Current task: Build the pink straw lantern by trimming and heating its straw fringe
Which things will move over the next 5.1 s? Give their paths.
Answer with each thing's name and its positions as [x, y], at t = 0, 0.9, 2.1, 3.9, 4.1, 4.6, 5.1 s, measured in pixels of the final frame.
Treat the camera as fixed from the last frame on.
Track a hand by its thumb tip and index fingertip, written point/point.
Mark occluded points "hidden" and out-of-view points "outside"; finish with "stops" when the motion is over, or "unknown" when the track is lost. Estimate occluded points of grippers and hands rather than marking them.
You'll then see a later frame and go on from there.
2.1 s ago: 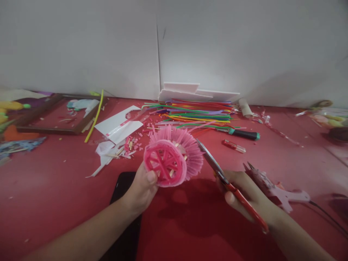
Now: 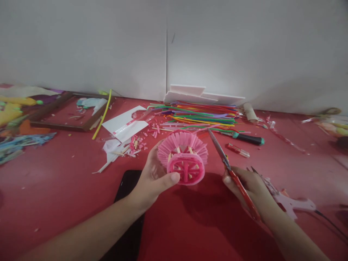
pink straw lantern: [183, 157] [196, 171] [208, 179] [199, 182] [205, 171] [176, 152] [162, 144]
scissors with red and yellow handles: [231, 173] [228, 164] [228, 164] [228, 164] [228, 164] [224, 165] [221, 166]
left hand: [178, 174]/[170, 146] [185, 180]/[190, 155] [197, 196]/[193, 159] unknown
right hand: [219, 175]/[229, 187] [205, 187]/[208, 160] [208, 183]/[199, 173] [212, 182]/[204, 177] [221, 177]/[211, 172] [222, 172]/[229, 173] [234, 186]/[235, 183]

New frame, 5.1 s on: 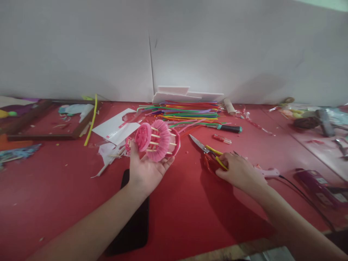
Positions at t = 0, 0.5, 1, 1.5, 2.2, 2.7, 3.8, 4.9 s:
pink straw lantern: [157, 141] [161, 141] [167, 146] [169, 145] [177, 150] stops
scissors with red and yellow handles: [209, 152] [199, 127] stops
red lighter: [222, 139] [221, 138] [221, 137] [200, 157] [201, 163] [202, 164] [197, 166] [200, 166]
left hand: [129, 137]/[157, 138] [140, 138]/[160, 136] [145, 141]/[165, 139] [153, 139]/[165, 139] [159, 142]/[172, 147] [158, 142]/[170, 145] [161, 142]/[176, 144] [159, 142]/[173, 146]
right hand: [222, 169]/[222, 166] [203, 138]/[204, 136] [222, 137]/[222, 136] [198, 156]/[192, 170] [199, 162]/[200, 174] [199, 162]/[201, 175] stops

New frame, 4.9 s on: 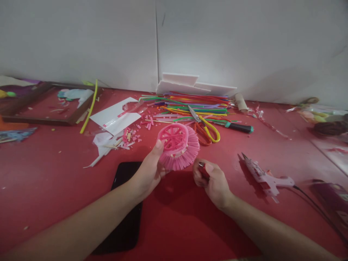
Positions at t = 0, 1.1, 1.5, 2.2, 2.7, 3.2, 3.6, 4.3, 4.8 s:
pink straw lantern: [178, 146] [178, 147] [177, 146] [179, 148] [179, 148] [179, 148] [179, 148] [177, 147] [183, 155]
red lighter: [203, 170] [201, 170] [204, 170] [203, 170] [203, 171] [200, 173] [199, 172] [215, 164] [223, 164]
left hand: [158, 136]/[174, 142] [158, 136]/[177, 142] [158, 136]/[176, 142] [163, 137]/[179, 142] [163, 137]/[179, 140] [165, 138]/[178, 140] [166, 138]/[177, 139] [160, 136]/[173, 140] [160, 147]/[177, 145]
right hand: [199, 163]/[201, 180] [197, 163]/[200, 179] [201, 162]/[202, 179] [200, 163]/[201, 177] [201, 163]/[202, 180] [197, 167]/[200, 182] [197, 166]/[200, 182] [214, 159]/[207, 172] [207, 163]/[203, 163]

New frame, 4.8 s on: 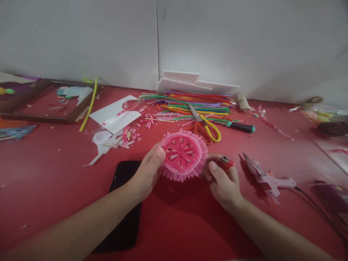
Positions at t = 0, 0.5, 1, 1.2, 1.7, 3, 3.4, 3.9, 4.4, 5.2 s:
pink straw lantern: [183, 155] [185, 155] [175, 145] [176, 146] [178, 147] [179, 150] [179, 150] [180, 150] [181, 151] [181, 157]
red lighter: [224, 164] [224, 164] [202, 172] [201, 171] [200, 173] [205, 173] [203, 173] [205, 171] [206, 169] [222, 166]
left hand: [160, 147]/[176, 144] [165, 149]/[180, 146] [161, 137]/[170, 137] [162, 139]/[170, 139] [165, 140]/[169, 142] [165, 141]/[166, 144] [166, 140]/[167, 144] [166, 140]/[169, 143] [167, 141]/[169, 143] [161, 144]/[170, 143]
right hand: [207, 163]/[203, 162] [204, 161]/[205, 168] [202, 168]/[203, 184] [200, 168]/[201, 183] [197, 170]/[201, 184] [201, 167]/[204, 182] [200, 168]/[204, 183] [201, 166]/[203, 179] [202, 163]/[204, 178] [199, 162]/[199, 158]

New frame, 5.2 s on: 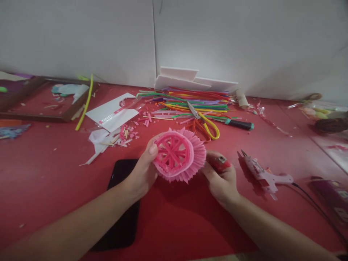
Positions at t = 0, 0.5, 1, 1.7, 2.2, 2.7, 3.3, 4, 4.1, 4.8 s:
pink straw lantern: [179, 155] [184, 146] [175, 144] stops
red lighter: [220, 164] [215, 163] [208, 165] [202, 170] [200, 172] [198, 170] [199, 170] [202, 165] [203, 164] [199, 169]
left hand: [158, 142]/[168, 141] [161, 141]/[170, 139] [162, 139]/[162, 138] [161, 137]/[163, 138] [161, 137]/[163, 138] [162, 137]/[162, 142] [162, 137]/[163, 142] [162, 137]/[164, 139] stops
right hand: [197, 160]/[197, 156] [196, 159]/[199, 166] [201, 169]/[198, 164] [199, 164]/[202, 180] [197, 167]/[201, 181] [195, 168]/[202, 182] [195, 166]/[200, 180] [198, 160]/[199, 174] [198, 159]/[199, 173] [196, 165]/[201, 179]

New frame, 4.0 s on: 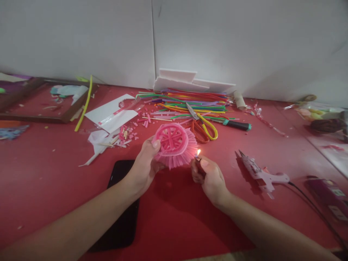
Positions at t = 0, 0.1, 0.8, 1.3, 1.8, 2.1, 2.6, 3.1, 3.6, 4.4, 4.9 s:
pink straw lantern: [175, 145] [175, 145] [175, 145] [175, 145] [177, 149] [180, 154] [182, 154] [176, 144] stops
red lighter: [200, 165] [201, 164] [197, 169] [201, 164] [219, 157] [212, 162] [214, 157] [202, 170] [200, 173] [200, 172] [204, 170]
left hand: [161, 137]/[163, 140] [161, 137]/[163, 139] [160, 137]/[164, 140] [161, 137]/[163, 140] [160, 140]/[166, 141] [159, 142]/[170, 140] [166, 149]/[166, 138] [163, 140]/[162, 138] stops
right hand: [197, 160]/[198, 174] [196, 159]/[198, 173] [195, 165]/[199, 179] [197, 159]/[198, 172] [198, 154]/[199, 154] [191, 162]/[191, 161] [196, 160]/[197, 156] [200, 163]/[198, 178] [197, 169]/[200, 182] [196, 168]/[199, 180] [203, 165]/[200, 178]

